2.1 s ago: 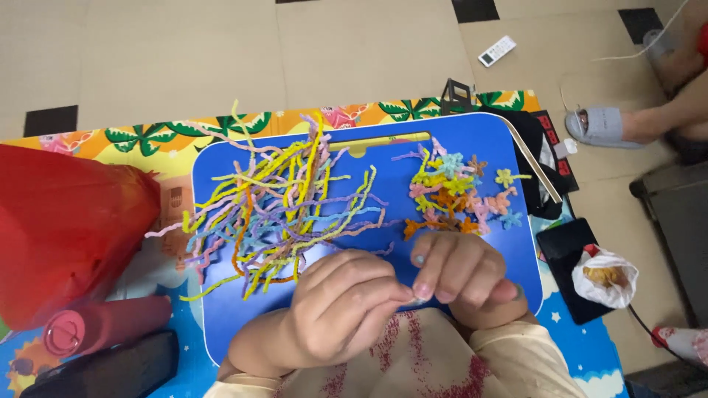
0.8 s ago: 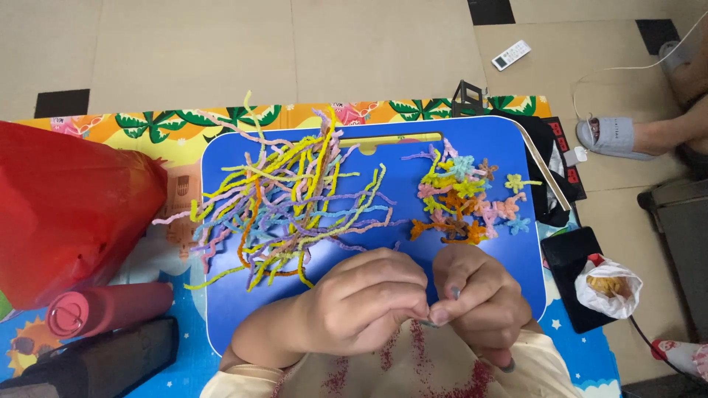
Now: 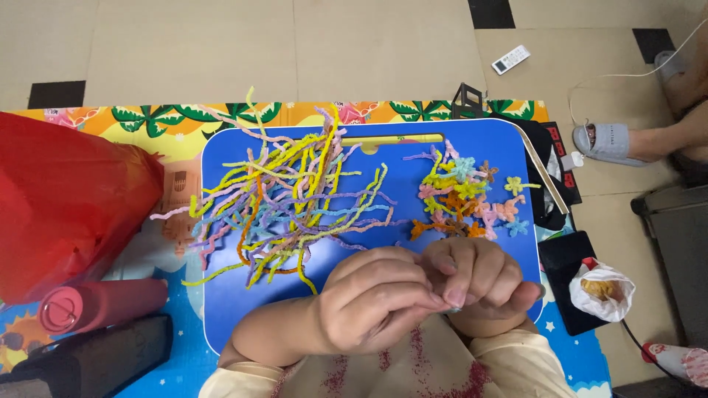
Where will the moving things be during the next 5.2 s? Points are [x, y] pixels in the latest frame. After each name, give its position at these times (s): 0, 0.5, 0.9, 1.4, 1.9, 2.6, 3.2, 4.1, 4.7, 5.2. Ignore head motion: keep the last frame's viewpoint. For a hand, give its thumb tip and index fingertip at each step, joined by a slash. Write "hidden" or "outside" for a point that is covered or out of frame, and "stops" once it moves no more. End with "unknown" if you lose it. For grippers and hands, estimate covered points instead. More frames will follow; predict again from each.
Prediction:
left hand: [440, 299]/[431, 290] [434, 284]/[432, 281] [429, 290]/[433, 288] [438, 312]/[435, 297] [429, 314]/[426, 308] [450, 318]/[446, 297] [438, 299]/[445, 283] [440, 305]/[445, 295] [399, 295]/[411, 271] [163, 397]/[140, 397]
right hand: [537, 286]/[490, 306] [527, 301]/[478, 314] [542, 307]/[487, 318] [524, 363]/[473, 337] [507, 377]/[463, 346] [544, 278]/[497, 294] [535, 247]/[496, 278] [522, 239]/[492, 273] [515, 247]/[488, 276] [361, 229]/[362, 229]

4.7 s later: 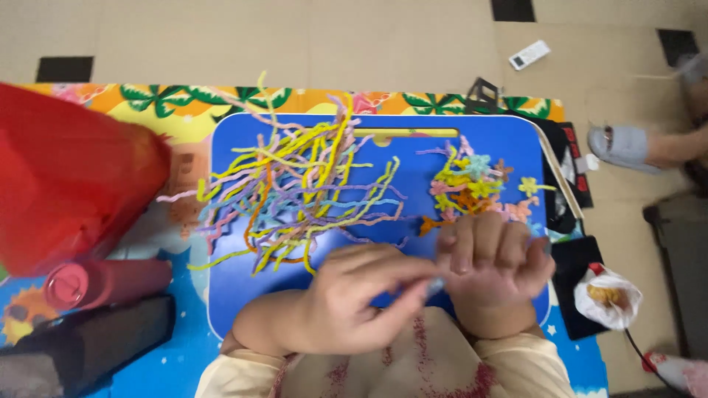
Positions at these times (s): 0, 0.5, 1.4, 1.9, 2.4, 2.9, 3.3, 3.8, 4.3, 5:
purple pipe cleaner: [361, 187] [361, 187] [373, 197] [434, 210] [454, 234] [461, 215] [457, 223] [452, 224] [431, 216] [412, 224]
left hand: [417, 288]/[433, 265] [180, 378]/[158, 376] [383, 271]/[378, 226] [412, 235]/[425, 203] [383, 249]/[424, 216] [418, 249]/[432, 225] [434, 235]/[445, 234] [428, 238]/[443, 233] [409, 217]/[412, 217] [414, 215]/[420, 217]
right hand: [539, 246]/[507, 275] [375, 221]/[377, 220] [398, 183]/[395, 171] [459, 192]/[463, 182] [445, 242]/[458, 223] [462, 213]/[466, 207] [474, 213]/[471, 214] [460, 216]/[457, 221] [449, 228]/[454, 226] [429, 221]/[429, 221]

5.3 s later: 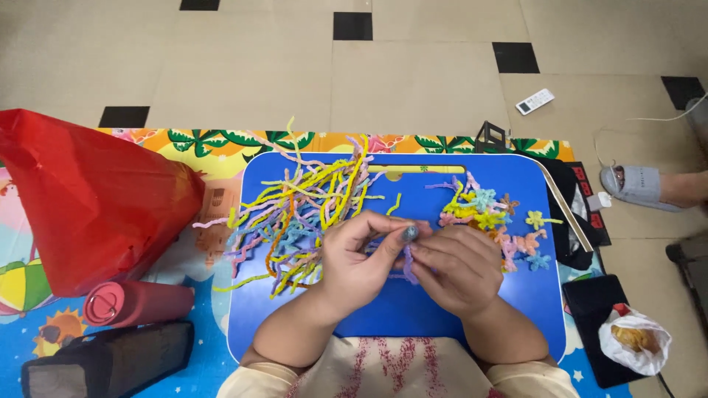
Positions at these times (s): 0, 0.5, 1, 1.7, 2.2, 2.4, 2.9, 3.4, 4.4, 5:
purple pipe cleaner: [409, 256] [406, 276] [419, 239] [443, 284] [520, 211] [514, 237] [492, 221] [424, 241] [415, 273] [455, 195]
left hand: [412, 233]/[413, 233] [420, 242]/[420, 231] [417, 231]/[420, 230] [416, 232]/[421, 229] [423, 245]/[427, 232] [416, 239]/[422, 232] [417, 256]/[424, 248] [406, 228]/[408, 224] [411, 234]/[380, 191] [424, 234]/[423, 211]
right hand: [408, 255]/[409, 249] [436, 234]/[438, 244] [449, 211]/[443, 225] [420, 237]/[422, 235] [432, 235]/[428, 239] [438, 233]/[427, 235] [463, 225]/[446, 227] [414, 233]/[417, 233] [429, 230]/[424, 239] [435, 223]/[437, 229]

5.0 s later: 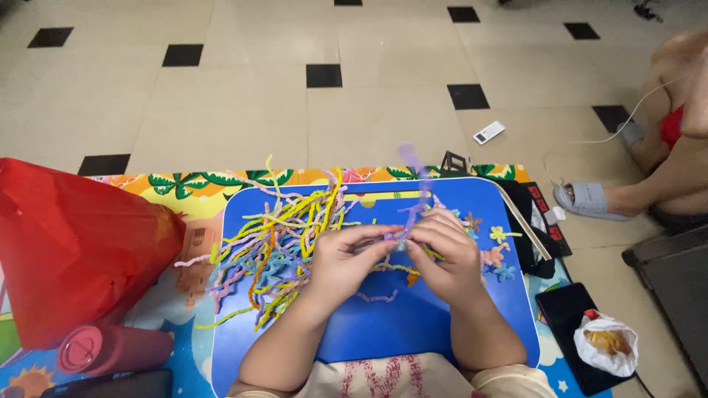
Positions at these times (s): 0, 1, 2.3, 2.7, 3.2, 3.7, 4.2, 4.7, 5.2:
purple pipe cleaner: [418, 208] [397, 232] [384, 255] [383, 238] [415, 251] [444, 243] [422, 251] [418, 254] [406, 257]
left hand: [395, 245]/[392, 224] [382, 238]/[383, 233] [387, 248]/[367, 223] [381, 238]/[366, 213] [387, 247]/[380, 216] [401, 256]/[396, 212] [398, 260]/[403, 251] [403, 276]/[403, 269] [389, 254]/[387, 256]
right hand: [403, 234]/[406, 239] [411, 223]/[406, 216] [402, 241]/[395, 246] [394, 235]/[397, 239] [401, 255]/[409, 247] [404, 253]/[411, 256] [414, 248]/[414, 231] [415, 252]/[414, 245] [400, 255]/[406, 254]

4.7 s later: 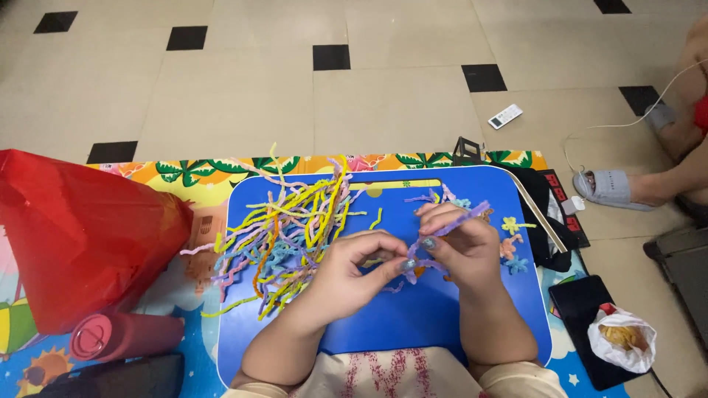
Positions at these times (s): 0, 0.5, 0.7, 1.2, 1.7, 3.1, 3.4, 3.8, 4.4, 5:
purple pipe cleaner: [425, 241] [412, 244] [412, 251] [414, 262] [406, 256] [413, 247] [408, 243] [406, 242] [397, 239] [404, 239]
left hand: [409, 263]/[409, 256] [395, 241]/[393, 244] [394, 243]/[390, 245] [396, 248]/[382, 233] [386, 249]/[360, 208] [408, 243]/[411, 240] [406, 241]/[406, 238] [405, 240]/[404, 238] [398, 235]/[391, 207] [401, 241]/[385, 205]
right hand: [422, 239]/[421, 232] [407, 242]/[412, 241] [408, 250]/[409, 245] [407, 245]/[405, 246] [401, 244]/[406, 239] [421, 236]/[423, 234] [416, 244]/[420, 239] [412, 241]/[414, 238] [412, 229]/[408, 239] [407, 240]/[402, 240]

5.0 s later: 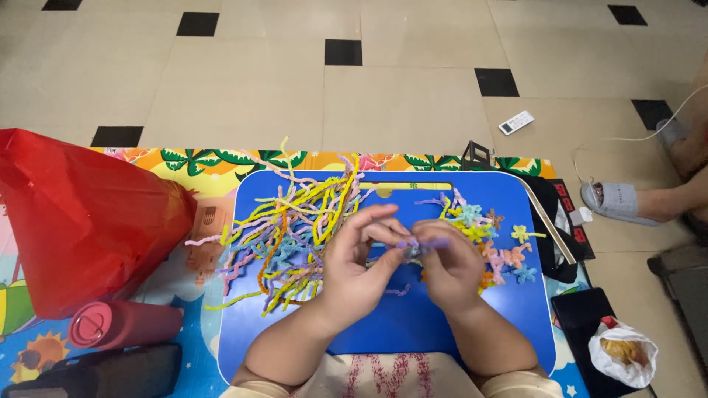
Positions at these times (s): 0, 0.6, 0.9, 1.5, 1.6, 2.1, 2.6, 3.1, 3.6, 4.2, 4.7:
purple pipe cleaner: [414, 244] [415, 242] [411, 240] [405, 239] [402, 237] [409, 244] [409, 248] [418, 253] [414, 239] [419, 242] [427, 239]
left hand: [411, 247]/[396, 209] [419, 260]/[416, 235] [413, 251]/[411, 237] [404, 246]/[406, 247] [403, 243]/[404, 245] [414, 247]/[413, 236] [408, 243]/[416, 238] [416, 253]/[420, 243] [418, 249]/[426, 235] [414, 246]/[424, 238] [408, 250]/[424, 237]
right hand: [416, 245]/[410, 245] [422, 241]/[424, 239] [418, 246]/[427, 220] [414, 249]/[416, 247] [412, 250]/[413, 244] [419, 249]/[421, 245] [417, 245]/[417, 240] [418, 230]/[419, 242] [431, 237]/[423, 233] [435, 236]/[434, 236] [426, 240]/[427, 231]

